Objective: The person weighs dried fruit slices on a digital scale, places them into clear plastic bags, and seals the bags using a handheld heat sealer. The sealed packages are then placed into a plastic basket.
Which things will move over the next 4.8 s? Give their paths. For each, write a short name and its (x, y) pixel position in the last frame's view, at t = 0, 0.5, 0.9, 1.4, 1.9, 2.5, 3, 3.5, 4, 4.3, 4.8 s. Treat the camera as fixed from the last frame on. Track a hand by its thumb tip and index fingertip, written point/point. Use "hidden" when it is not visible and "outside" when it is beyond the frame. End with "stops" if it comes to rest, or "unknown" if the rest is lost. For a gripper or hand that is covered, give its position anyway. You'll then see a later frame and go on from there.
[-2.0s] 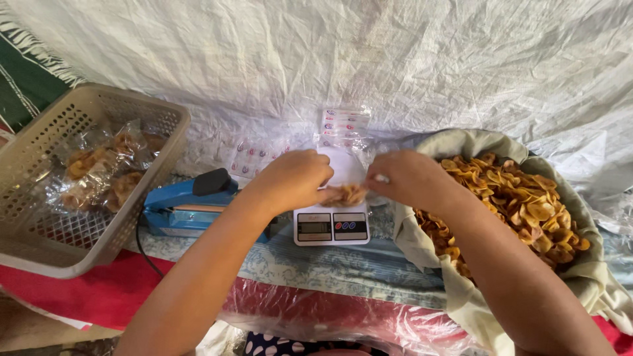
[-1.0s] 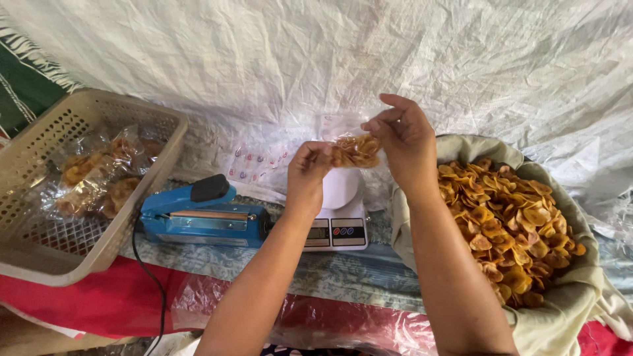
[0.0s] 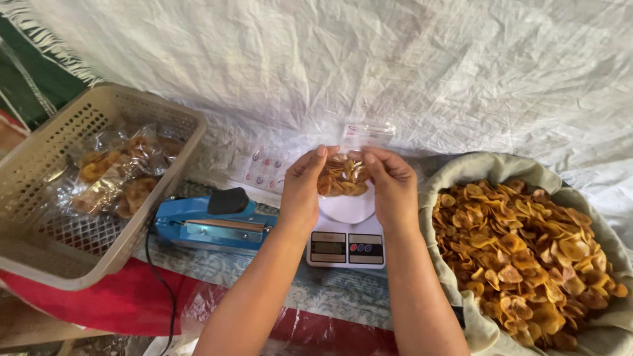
clear plastic bag of dried fruit slices: (343, 174) (336, 181) (339, 188) (357, 179) (354, 183) (337, 192) (338, 181) hidden hidden hidden hidden
left hand: (322, 150)/(337, 151) (308, 156)/(320, 160) (316, 162)/(320, 158) (327, 171)/(332, 167) (328, 165)/(334, 159) (314, 167)/(319, 169) (292, 196)/(295, 182) (207, 259)/(202, 241) (214, 243)/(205, 230) (218, 242)/(206, 230) (213, 238)/(199, 227)
right hand: (371, 156)/(365, 149) (363, 163)/(355, 156) (359, 165)/(350, 156) (384, 158)/(377, 149) (378, 163)/(369, 151) (364, 168)/(355, 162) (344, 157)/(334, 154) (233, 236)/(213, 228) (238, 258)/(214, 234) (228, 240)/(210, 213) (221, 239)/(201, 221)

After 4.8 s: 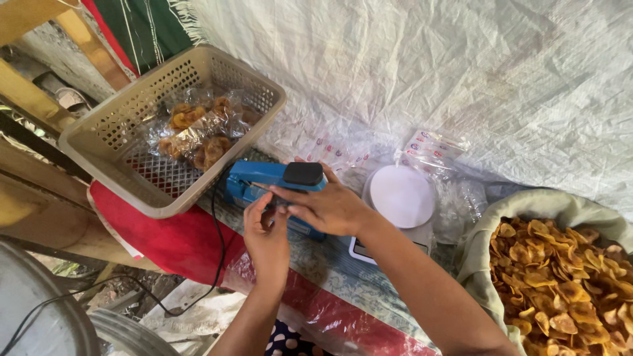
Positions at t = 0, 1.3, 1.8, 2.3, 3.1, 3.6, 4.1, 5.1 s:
right hand: (292, 212)/(276, 190) (285, 204)/(268, 184) (322, 177)/(308, 150) (315, 209)/(306, 186) (320, 212)/(309, 191) (319, 212)/(308, 191) (320, 213)/(307, 190) (317, 211)/(300, 188)

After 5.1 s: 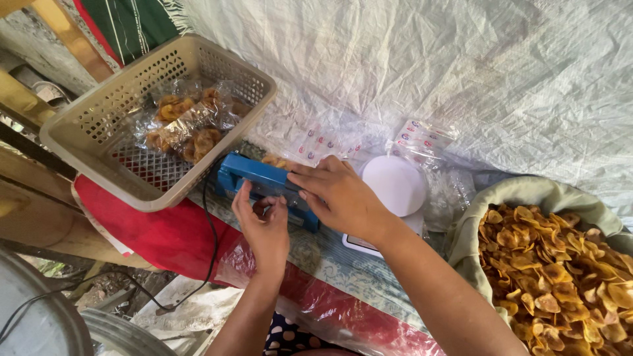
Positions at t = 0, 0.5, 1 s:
left hand: (282, 201)/(251, 180) (280, 200)/(241, 184) (272, 197)/(277, 202)

